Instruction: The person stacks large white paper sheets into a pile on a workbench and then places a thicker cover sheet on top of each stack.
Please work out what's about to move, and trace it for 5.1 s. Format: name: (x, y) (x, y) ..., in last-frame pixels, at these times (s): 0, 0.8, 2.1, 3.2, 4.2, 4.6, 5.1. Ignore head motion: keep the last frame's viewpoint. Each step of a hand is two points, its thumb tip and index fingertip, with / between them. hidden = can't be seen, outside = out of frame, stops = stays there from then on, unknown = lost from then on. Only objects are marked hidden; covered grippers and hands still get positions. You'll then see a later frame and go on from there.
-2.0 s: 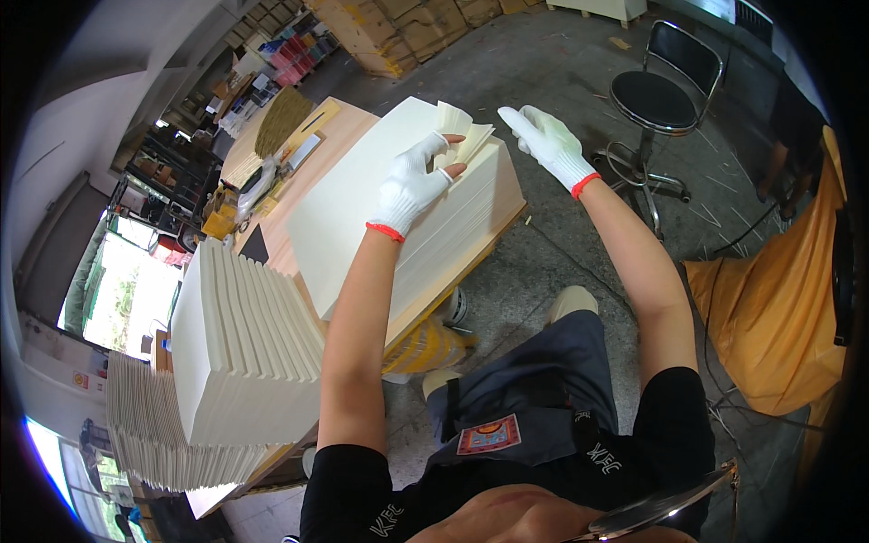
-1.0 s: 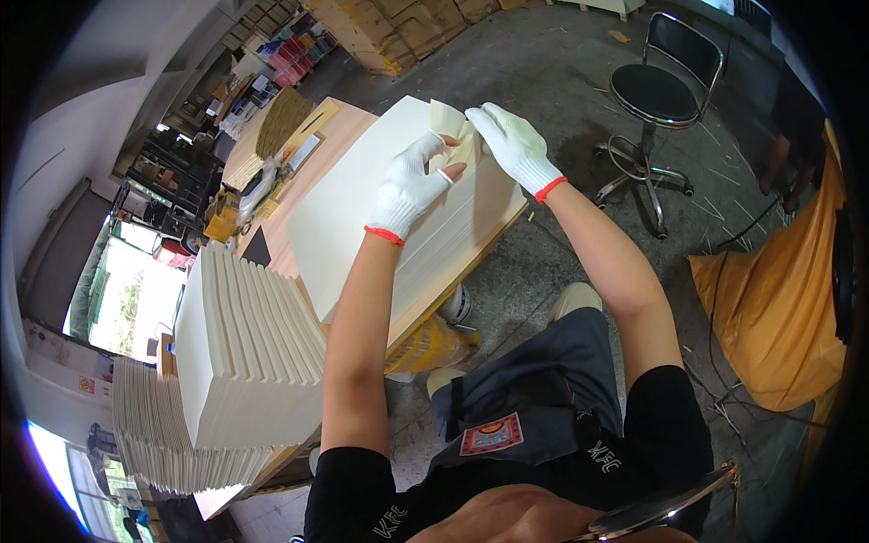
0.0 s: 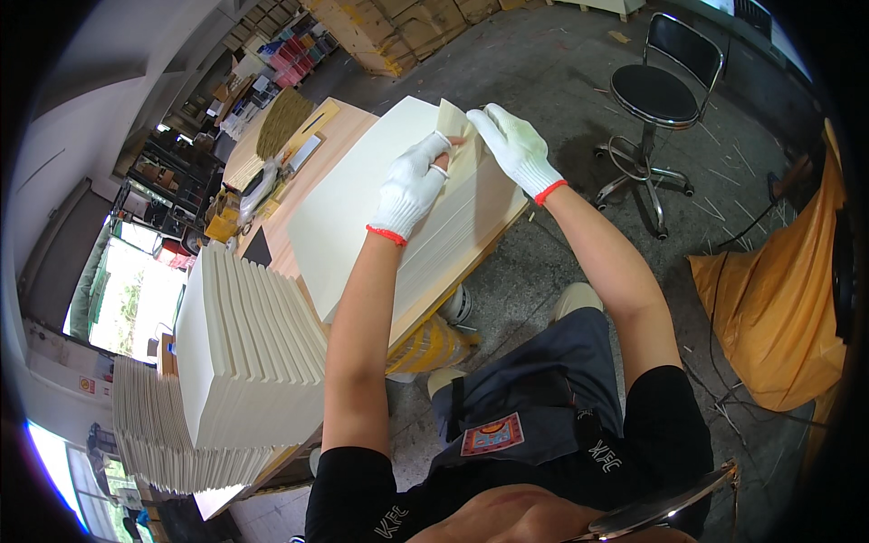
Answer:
batch of large white paper sheets: (361, 193) (361, 192) (358, 199) (234, 244) (173, 292) (196, 346) (196, 349)
left hand: (452, 160)/(455, 146) (457, 164)/(454, 149) (415, 179)/(413, 149) (167, 230)/(153, 233) (156, 398)/(153, 388) (207, 428)/(191, 409) (207, 432)/(195, 422)
right hand: (472, 113)/(485, 129) (473, 113)/(489, 131) (460, 208)/(443, 168) (295, 322)/(272, 246) (192, 265)/(202, 252) (214, 350)/(205, 320) (226, 355)/(213, 333)

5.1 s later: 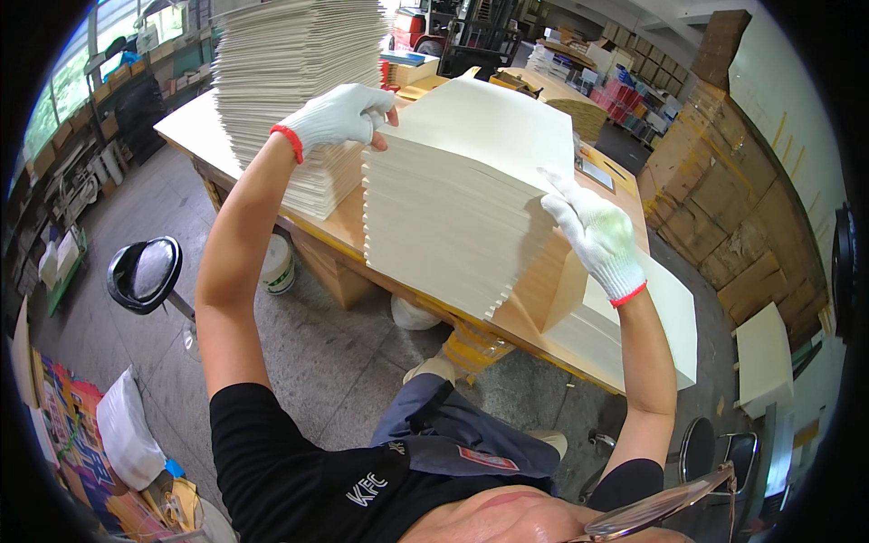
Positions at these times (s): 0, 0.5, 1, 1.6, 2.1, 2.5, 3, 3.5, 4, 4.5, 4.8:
left hand: (382, 148)/(386, 126) (381, 147)/(385, 123) (383, 144)/(384, 122) (371, 143)/(371, 127) (579, 271)/(598, 269) (664, 347)/(672, 344) (669, 351)/(675, 348) (668, 357)/(676, 343) (670, 354)/(683, 343) (670, 354)/(685, 344) (676, 348)/(683, 344)
right hand: (551, 204)/(552, 176) (555, 204)/(548, 180) (553, 206)/(548, 186) (546, 215)/(545, 181) (609, 312)/(620, 286) (682, 365)/(687, 380) (703, 350)/(687, 360) stops

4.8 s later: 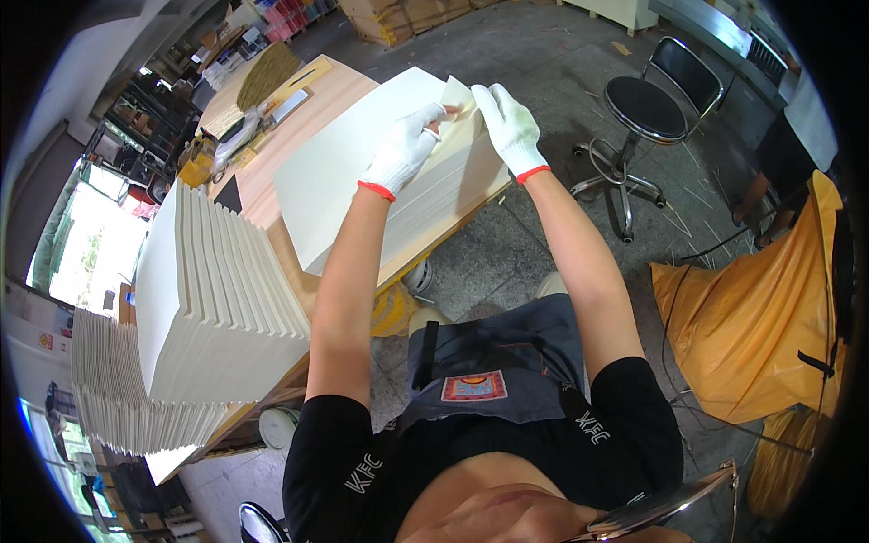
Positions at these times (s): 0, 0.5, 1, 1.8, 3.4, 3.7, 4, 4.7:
left hand: (444, 128)/(450, 112) (457, 137)/(454, 120) (450, 129)/(454, 116) (451, 129)/(454, 117) (448, 131)/(455, 122) (450, 125)/(456, 113) (458, 140)/(454, 121) (459, 141)/(457, 122)

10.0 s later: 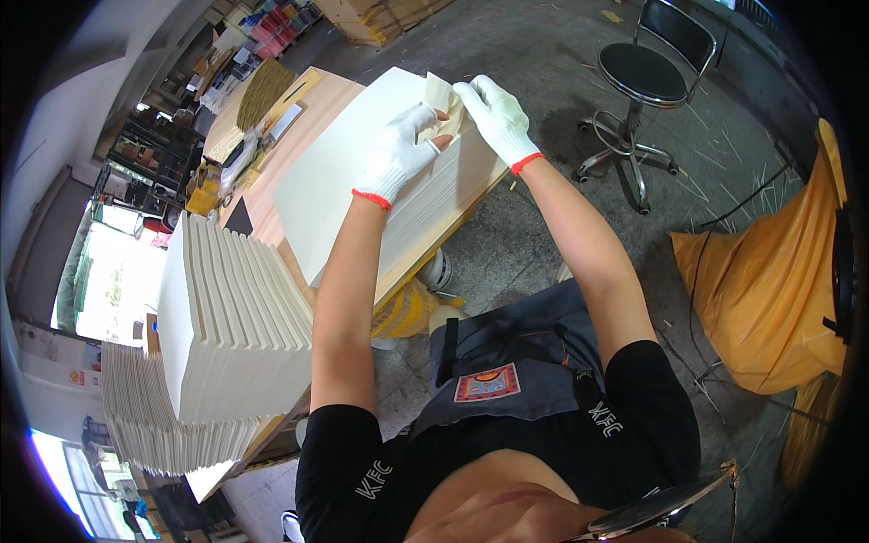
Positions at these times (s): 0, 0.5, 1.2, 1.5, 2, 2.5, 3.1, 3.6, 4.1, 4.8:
batch of large white paper sheets: (348, 160) (348, 160) (347, 160) (347, 159) (347, 159) (346, 159) (298, 157) (215, 206) (174, 184) (129, 268)
left hand: (446, 136)/(442, 120) (448, 138)/(442, 118) (434, 129)/(442, 119) (435, 129)/(440, 118) (444, 137)/(440, 119) (429, 133)/(436, 104) (344, 120)/(339, 111) (168, 216)/(161, 212) (149, 218)/(143, 217) (108, 362)/(100, 352)
right hand: (457, 87)/(470, 100) (458, 87)/(472, 101) (461, 105)/(476, 98) (459, 87)/(468, 98) (463, 87)/(469, 102) (442, 151)/(453, 119) (447, 172)/(430, 130) (325, 295)/(310, 230) (274, 269)/(252, 200) (101, 242)/(102, 203)

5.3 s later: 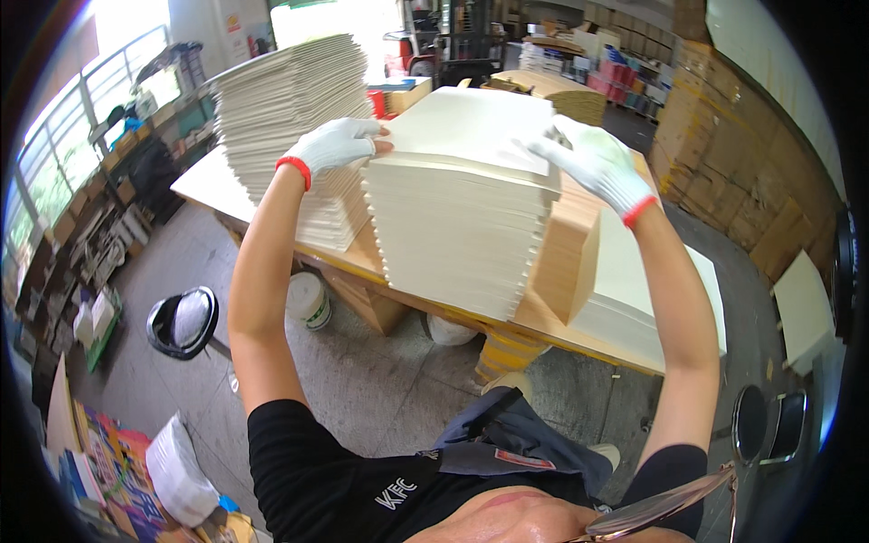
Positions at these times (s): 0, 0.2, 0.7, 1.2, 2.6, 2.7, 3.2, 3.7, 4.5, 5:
batch of large white paper sheets: (468, 128) (469, 123) (468, 126) (471, 127) (487, 121) stops
left hand: (389, 151)/(382, 135) (373, 163)/(364, 148) (369, 165)/(337, 156) (366, 165)/(336, 154) (686, 305)/(695, 306) (689, 309)/(699, 311) (698, 319)/(705, 312) stops
right hand: (527, 147)/(552, 137) (522, 186)/(539, 153) (530, 192)/(536, 178) (530, 190)/(536, 182) (714, 317)/(719, 321) (717, 309)/(716, 315) (730, 317)/(715, 325) stops

